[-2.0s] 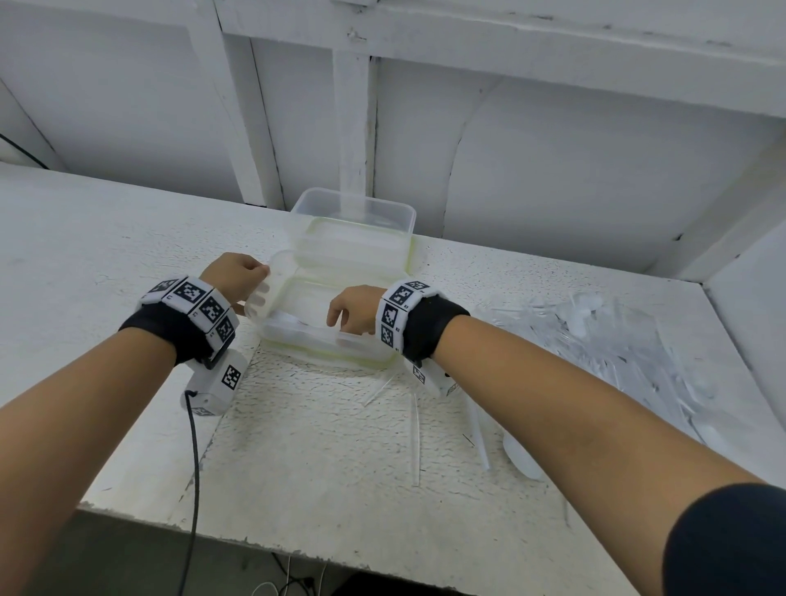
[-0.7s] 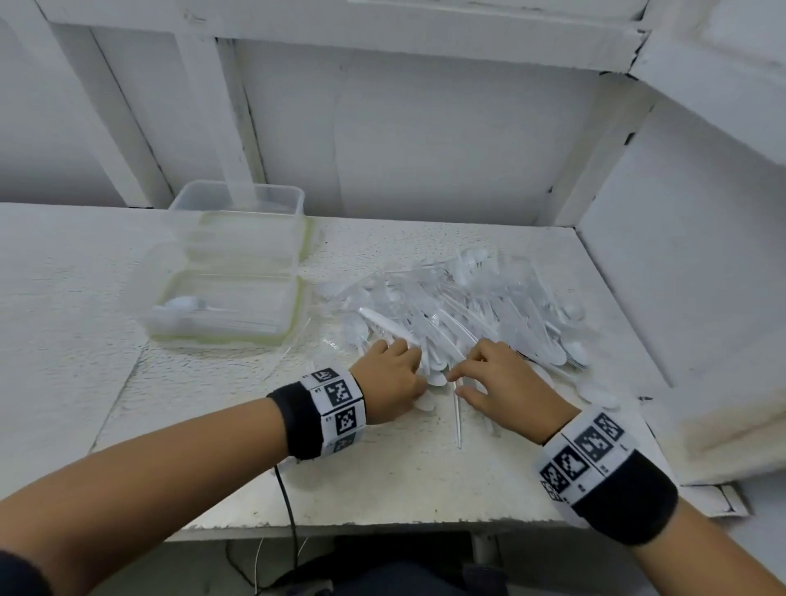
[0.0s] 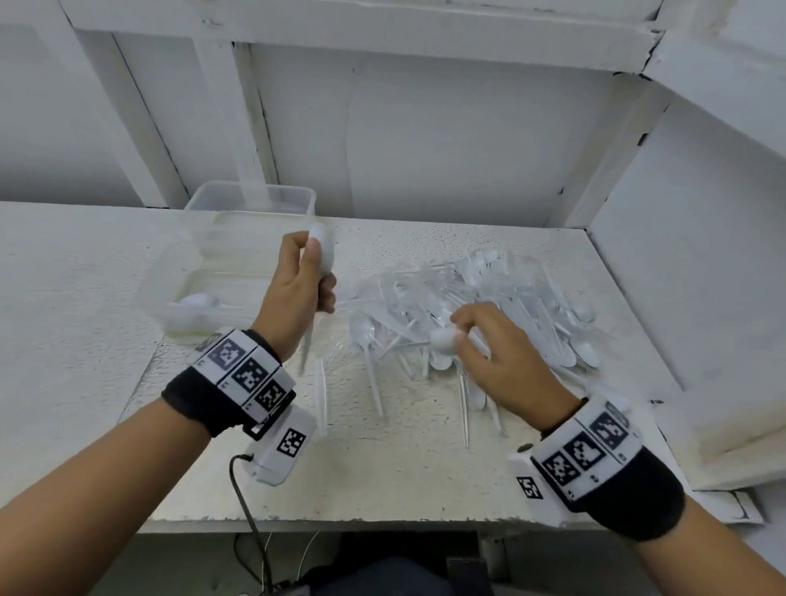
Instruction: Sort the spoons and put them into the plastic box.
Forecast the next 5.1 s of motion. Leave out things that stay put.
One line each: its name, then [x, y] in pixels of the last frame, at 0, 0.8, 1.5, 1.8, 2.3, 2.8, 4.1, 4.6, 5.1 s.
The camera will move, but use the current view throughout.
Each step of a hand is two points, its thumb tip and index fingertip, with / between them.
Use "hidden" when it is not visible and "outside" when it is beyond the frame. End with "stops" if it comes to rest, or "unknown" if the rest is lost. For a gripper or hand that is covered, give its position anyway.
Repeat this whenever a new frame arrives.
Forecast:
bunch of white plastic spoons: [314, 276] [479, 338] [324, 359] [307, 369] [345, 321] [419, 322] [325, 322] [319, 330] [322, 329]
left hand: [314, 237]/[325, 248] [382, 362]/[355, 369] [327, 359]/[336, 374] [313, 372]/[321, 380] [357, 336]/[355, 340] [446, 332]/[432, 347] [348, 314]/[349, 324] [340, 319]/[349, 325] [339, 315]/[348, 325]
right hand: [449, 331]/[451, 341] [520, 274]/[493, 285] [451, 368]/[443, 353] [457, 367]/[451, 377] [519, 281]/[508, 278] [493, 294]/[477, 300] [424, 352]/[449, 369] [446, 364]/[451, 386] [417, 358]/[418, 375]

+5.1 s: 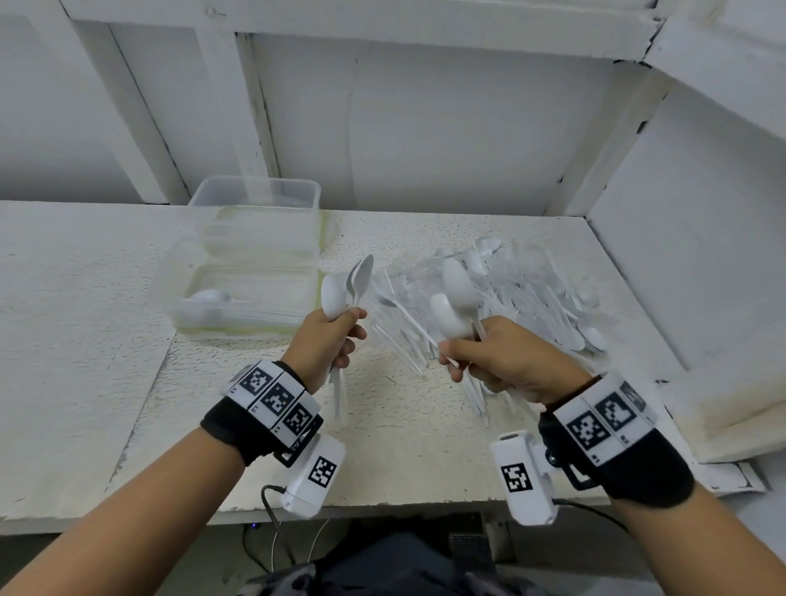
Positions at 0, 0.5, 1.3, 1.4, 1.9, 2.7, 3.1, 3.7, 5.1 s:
bunch of white plastic spoons: [340, 320] [321, 307] [346, 318] [345, 318] [347, 317] [359, 334] [372, 334] [386, 334] [367, 336]
left hand: [356, 306]/[365, 315] [337, 278]/[349, 294] [362, 297]/[365, 313] [363, 298]/[366, 315] [365, 294]/[362, 309] [370, 304]/[380, 328] [377, 314]/[387, 350] [342, 291]/[354, 307] [381, 328]/[395, 340]
right hand: [439, 345]/[441, 361] [385, 366]/[391, 391] [371, 298]/[364, 317] [377, 297]/[365, 317] [378, 315]/[361, 301] [390, 301]/[380, 295] [407, 278]/[401, 261] [422, 275]/[415, 270] [365, 266]/[352, 246]

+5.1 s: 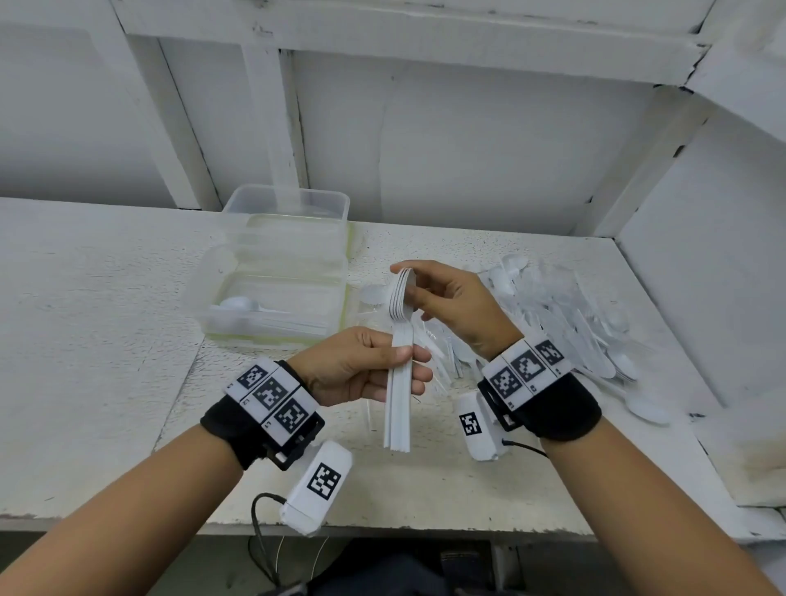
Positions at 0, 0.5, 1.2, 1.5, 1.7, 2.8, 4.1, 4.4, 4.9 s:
bunch of white plastic spoons: [400, 356] [336, 278] [286, 240] [267, 271] [265, 283] [276, 284] [261, 304] stops
left hand: [416, 350]/[429, 362] [362, 274]/[372, 278] [185, 224]/[191, 232] [206, 253]/[210, 267] [207, 259]/[211, 269] [247, 299]/[256, 298] [232, 292]/[241, 297] [233, 288]/[241, 291] [202, 266]/[207, 279]
right hand: [400, 285]/[388, 265] [357, 309]/[360, 266] [314, 251]/[307, 238] [297, 272]/[290, 266] [297, 279]/[289, 278] [305, 287]/[296, 280] [286, 313]/[280, 304] [288, 312]/[278, 299] [284, 303]/[273, 301]

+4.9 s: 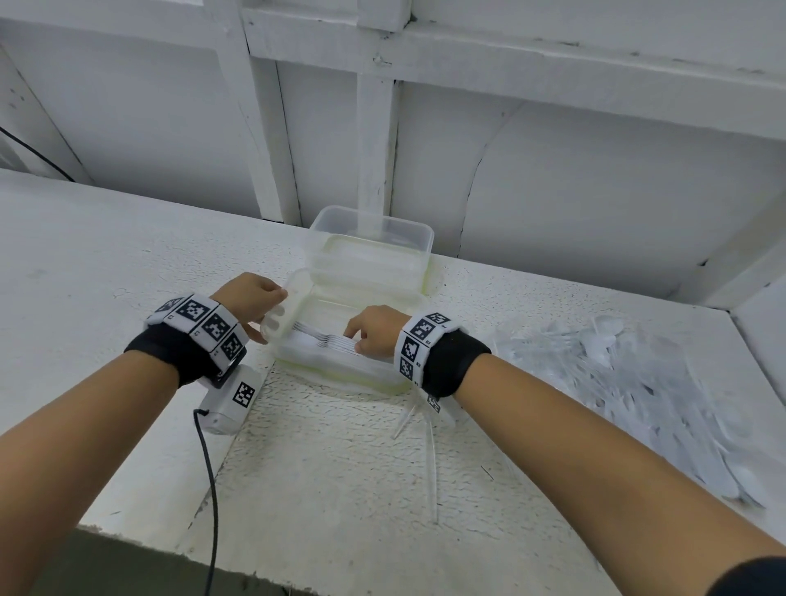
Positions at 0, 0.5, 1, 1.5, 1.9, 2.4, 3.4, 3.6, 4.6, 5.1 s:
bunch of white plastic spoons: hidden hidden hidden hidden hidden hidden [474, 449] [457, 426] [465, 415] [467, 411]
left hand: [285, 290]/[286, 302] [287, 293]/[288, 306] [286, 293]/[287, 304] [277, 276]/[275, 275] [470, 356]/[476, 352] [585, 477]/[572, 458] [459, 445]/[459, 451] [454, 430]/[447, 437] [471, 419]/[470, 430] [470, 412]/[469, 428]
right hand: [359, 340]/[346, 334] [355, 347]/[344, 340] [347, 343]/[345, 337] [365, 326]/[362, 315] [563, 394]/[549, 373] [649, 509]/[622, 478] [629, 501]/[636, 507] [671, 470]/[666, 476] [645, 519]/[606, 474] [621, 512]/[616, 499]

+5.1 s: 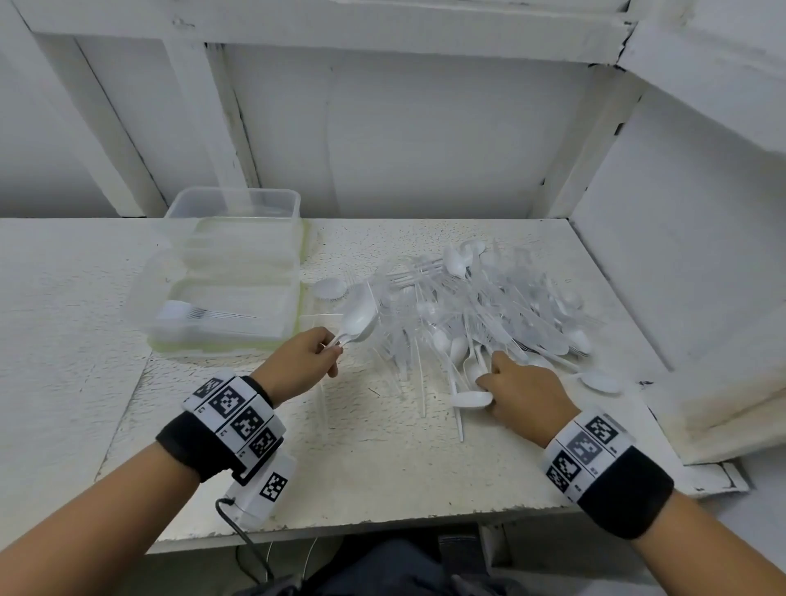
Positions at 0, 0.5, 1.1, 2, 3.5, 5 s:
bunch of white plastic spoons: [336, 340] [396, 334] [452, 333] [357, 307] [339, 304] [361, 339]
left hand: [340, 341]/[341, 354] [402, 342]/[391, 360] [458, 352]/[442, 357] [379, 294]/[378, 312] [355, 299]/[375, 303] [370, 327]/[383, 341]
right hand: [484, 390]/[483, 382] [530, 312]/[528, 314] [557, 276]/[546, 275] [468, 350]/[459, 356] [383, 288]/[390, 290] [410, 294]/[410, 291]

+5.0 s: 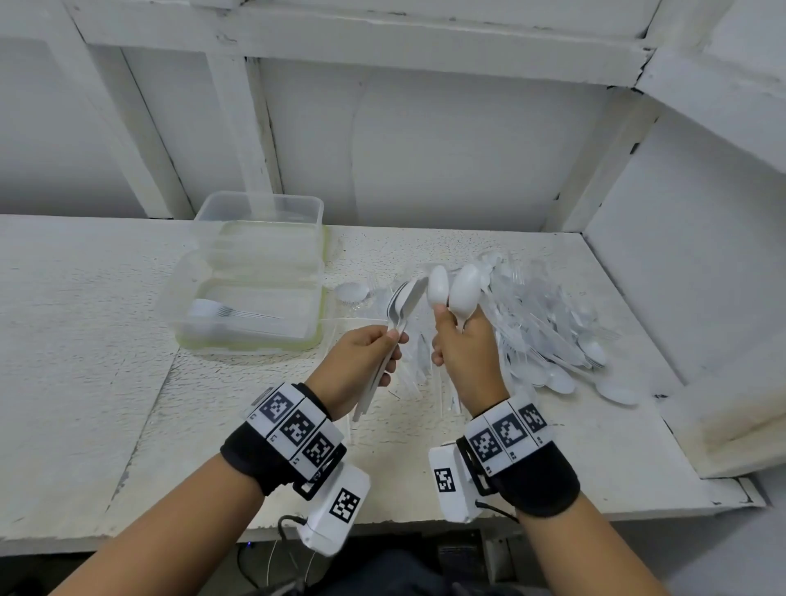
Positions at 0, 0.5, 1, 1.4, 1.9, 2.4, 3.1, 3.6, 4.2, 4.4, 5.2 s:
bunch of white plastic spoons: [388, 342] [397, 347] [394, 347] [403, 346] [399, 339] [351, 280] [236, 279] [243, 308] [255, 303] stops
left hand: [396, 330]/[410, 344] [404, 334]/[415, 348] [395, 330]/[415, 341] [401, 330]/[418, 346] [401, 330]/[410, 341] [357, 278]/[373, 287] [171, 266]/[163, 261] [176, 268]/[184, 279] [172, 262]/[174, 274] [202, 239]/[201, 232] [479, 400]/[476, 404]
right hand: [437, 300]/[436, 297] [401, 307]/[414, 315] [430, 302]/[432, 319] [408, 302]/[392, 318] [403, 298]/[386, 310] [363, 292]/[356, 273] [254, 279]/[248, 274] [252, 309]/[249, 305] [258, 290]/[252, 287] [290, 268]/[280, 265] [538, 442]/[512, 418]

